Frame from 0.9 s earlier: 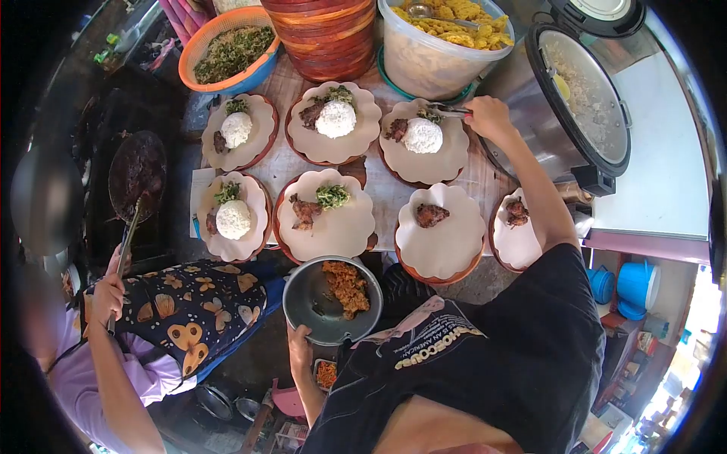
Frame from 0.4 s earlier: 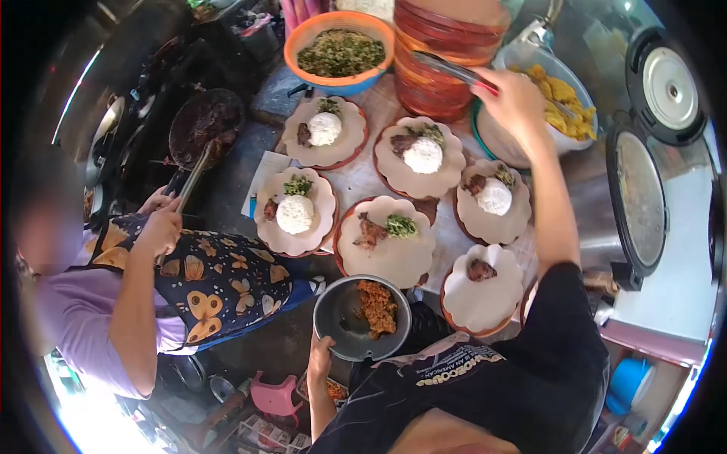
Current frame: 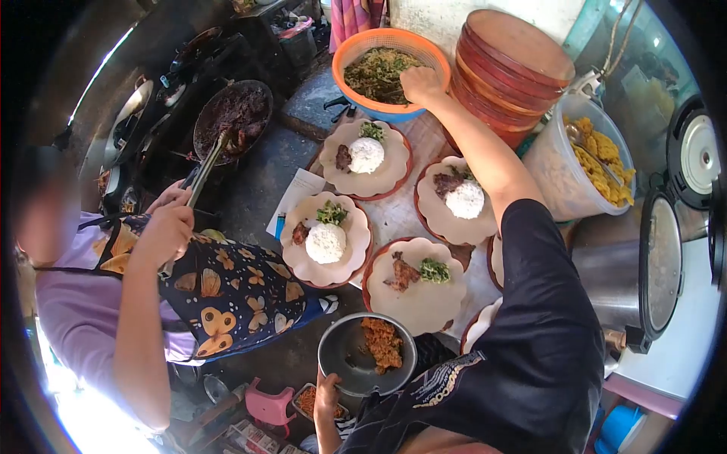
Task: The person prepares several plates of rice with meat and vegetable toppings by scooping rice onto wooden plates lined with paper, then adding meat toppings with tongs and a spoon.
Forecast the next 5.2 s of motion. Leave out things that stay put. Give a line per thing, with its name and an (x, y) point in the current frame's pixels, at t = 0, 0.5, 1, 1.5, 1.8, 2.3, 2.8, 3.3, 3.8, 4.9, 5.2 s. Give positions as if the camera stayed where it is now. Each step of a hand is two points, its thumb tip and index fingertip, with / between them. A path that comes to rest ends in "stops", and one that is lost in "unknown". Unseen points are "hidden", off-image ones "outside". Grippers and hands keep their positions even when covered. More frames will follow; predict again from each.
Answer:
metal tongs with red grips: (398, 79) (417, 74) (407, 73) (415, 71) (420, 83) (541, 189) (557, 352) (544, 352) (558, 343) (421, 72) (407, 71)
grey metal bowl of orange topping: (367, 354) (369, 346) (365, 345) (363, 346) (367, 348) (375, 354) (401, 359) (403, 365) (410, 367) (376, 352) (379, 353)
portion of green vegetables: hidden hidden hidden hidden (392, 79) (488, 145) (542, 333) (534, 330) (533, 330) hidden hidden
left hand: (332, 379)/(330, 362) (334, 370)/(333, 351) (330, 369)/(329, 353) (329, 370)/(328, 353) (331, 370)/(331, 353) (335, 371)/(338, 352) (360, 365)/(366, 351) (366, 373)/(373, 353) (373, 378)/(377, 355) (343, 371)/(341, 351) (345, 371)/(343, 348)
right hand: (411, 84)/(411, 84) (430, 78)/(431, 76) (418, 74)/(418, 73) (425, 75)/(430, 71) (434, 87)/(438, 82) (557, 213)/(559, 191) (563, 368)/(571, 354) (545, 371)/(555, 358) (558, 363)/(570, 349) (430, 70)/(430, 70) (425, 74)/(429, 76)

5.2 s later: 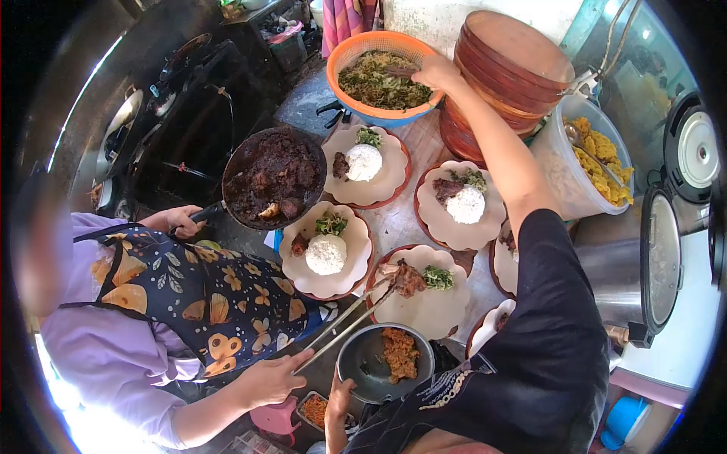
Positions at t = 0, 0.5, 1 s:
left hand: (352, 383)/(349, 360) (350, 383)/(350, 366) (292, 387)/(299, 381)

